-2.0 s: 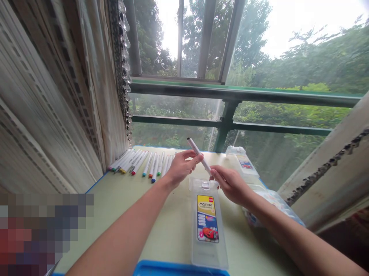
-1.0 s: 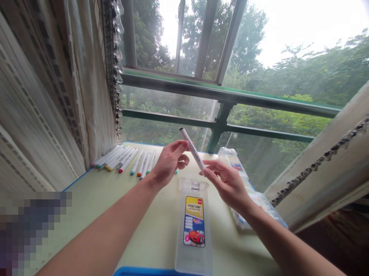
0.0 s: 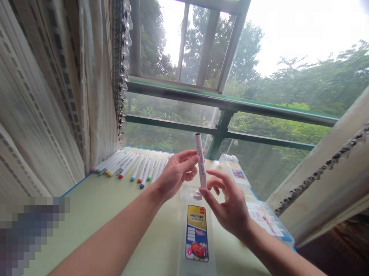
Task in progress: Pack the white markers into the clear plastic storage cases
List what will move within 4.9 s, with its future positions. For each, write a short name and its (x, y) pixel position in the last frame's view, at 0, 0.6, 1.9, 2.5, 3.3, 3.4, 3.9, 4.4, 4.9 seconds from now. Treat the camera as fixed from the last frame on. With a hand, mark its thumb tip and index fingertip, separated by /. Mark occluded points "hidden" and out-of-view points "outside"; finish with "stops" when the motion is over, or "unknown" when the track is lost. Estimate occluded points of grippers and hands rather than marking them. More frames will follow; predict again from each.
white marker with black ends: (201, 161) (203, 162) (202, 161) (202, 162) (200, 159) (200, 160) (203, 156) (206, 166) (210, 183)
left hand: (201, 157)/(206, 154) (203, 159)/(206, 156) (203, 159)/(207, 155) (203, 158)/(206, 155) (202, 158)/(204, 155) (202, 158)/(203, 156) (204, 160)/(205, 157) (211, 174)/(214, 165) (216, 194)/(220, 183)
right hand: (203, 190)/(207, 173) (202, 189)/(207, 172) (204, 187)/(205, 169) (205, 189)/(206, 168) (207, 186)/(205, 169) (205, 187)/(205, 169) (208, 184)/(203, 171) (209, 176)/(204, 171) (208, 180)/(202, 175)

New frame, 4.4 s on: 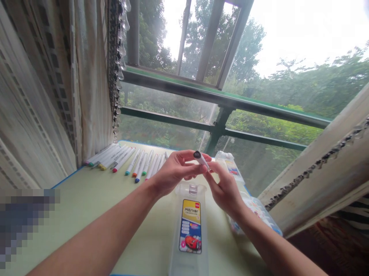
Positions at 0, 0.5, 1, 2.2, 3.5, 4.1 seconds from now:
white marker with black ends: (203, 161) (206, 178) (193, 160) (205, 167) (208, 175) (204, 185)
clear plastic marker case with yellow label: (190, 228) (190, 228) (190, 228) (190, 228) (192, 234) (203, 242)
left hand: (208, 168)/(211, 160) (212, 188)/(216, 178) (192, 148)/(187, 152) (194, 149)/(189, 147) (187, 170)/(188, 176) (192, 170)/(193, 175)
right hand: (205, 172)/(201, 167) (204, 175)/(198, 170) (202, 179)/(202, 162) (209, 169)/(201, 162) (210, 166)/(204, 169) (207, 175)/(205, 163)

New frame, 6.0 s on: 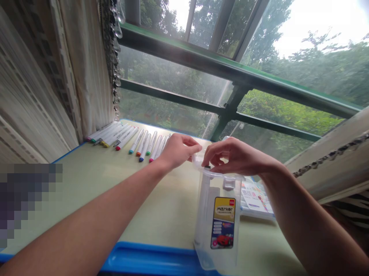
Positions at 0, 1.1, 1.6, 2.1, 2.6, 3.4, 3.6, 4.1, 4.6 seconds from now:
white marker with black ends: (205, 192) (212, 187) (213, 173) (213, 158) (210, 167) (206, 168) (207, 168) (208, 174) (215, 182)
clear plastic marker case with yellow label: (218, 219) (220, 190) (221, 174) (222, 163) (220, 169) (212, 173) (213, 172) (212, 181) (211, 183)
left hand: (203, 148)/(201, 150) (187, 144)/(190, 145) (186, 143)/(185, 151) (200, 132)/(203, 140) (196, 135)/(197, 147) (189, 129)/(196, 140) (188, 129)/(195, 140) (180, 126)/(188, 137) (179, 126)/(187, 137)
right hand: (211, 174)/(204, 170) (207, 190)/(227, 144) (215, 176)/(226, 142) (214, 171)/(238, 138) (215, 178)/(229, 140) (210, 196)/(206, 153) (217, 197)/(208, 151) (212, 208)/(198, 162) (218, 212)/(199, 170)

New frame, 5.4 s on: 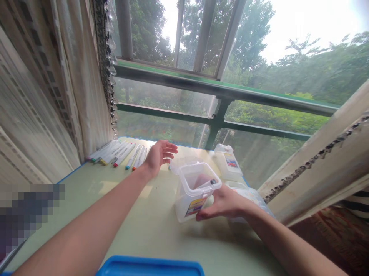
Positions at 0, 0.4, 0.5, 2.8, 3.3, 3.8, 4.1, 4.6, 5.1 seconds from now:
white marker with teal ends: (169, 166) (169, 166) (169, 166) (175, 154) (163, 124) (184, 132) (188, 133) (176, 132) (152, 126)
left hand: (169, 142)/(176, 149) (161, 138)/(166, 143) (163, 140)/(167, 144) (166, 158)/(169, 160) (162, 137)/(160, 135) (174, 146)/(176, 137) (174, 141)/(179, 140) (167, 131)/(166, 130) (152, 120)/(155, 120)
right hand: (198, 224)/(187, 191) (212, 203)/(199, 177) (211, 192)/(203, 175) unknown

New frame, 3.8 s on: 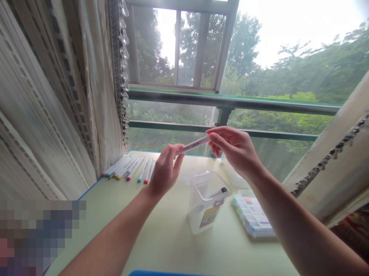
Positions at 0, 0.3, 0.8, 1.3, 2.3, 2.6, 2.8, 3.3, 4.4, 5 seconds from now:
white marker with teal ends: (193, 145) (195, 146) (182, 147) (155, 146) (194, 148) (193, 147) (195, 149) stops
left hand: (183, 157)/(184, 149) (183, 152)/(187, 151) (177, 144)/(175, 142) (163, 135)/(165, 134) (176, 148)/(185, 147) (173, 146)/(180, 144) (177, 151)/(185, 148) (175, 150)/(182, 148) (171, 146)/(174, 146) (173, 148)/(176, 147)
right hand: (210, 136)/(207, 135) (211, 135)/(207, 133) (205, 145)/(206, 146) (200, 147)/(198, 151) (216, 134)/(212, 133) (215, 137)/(213, 135) (218, 135)/(215, 136) (220, 141)/(219, 142) (221, 140)/(215, 141) (218, 137)/(214, 139)

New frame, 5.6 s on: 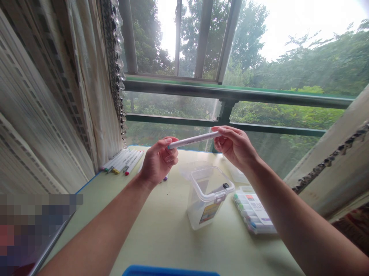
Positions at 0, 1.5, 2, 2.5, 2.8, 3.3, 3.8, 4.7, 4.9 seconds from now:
left hand: (173, 141)/(176, 141) (176, 140)/(179, 136) (175, 143)/(180, 139) (182, 145)/(181, 142) (178, 144)/(182, 140) (175, 142)/(181, 142) (174, 142)/(177, 140) (168, 145)/(180, 139) (170, 144)/(180, 138)
right hand: (217, 129)/(213, 131) (215, 134)/(211, 133) (212, 136)/(209, 134) (207, 142)/(209, 137) (212, 136)/(211, 136) (215, 138)/(211, 135) (209, 139)/(208, 134) (213, 136)/(212, 133) (213, 137)/(212, 133)

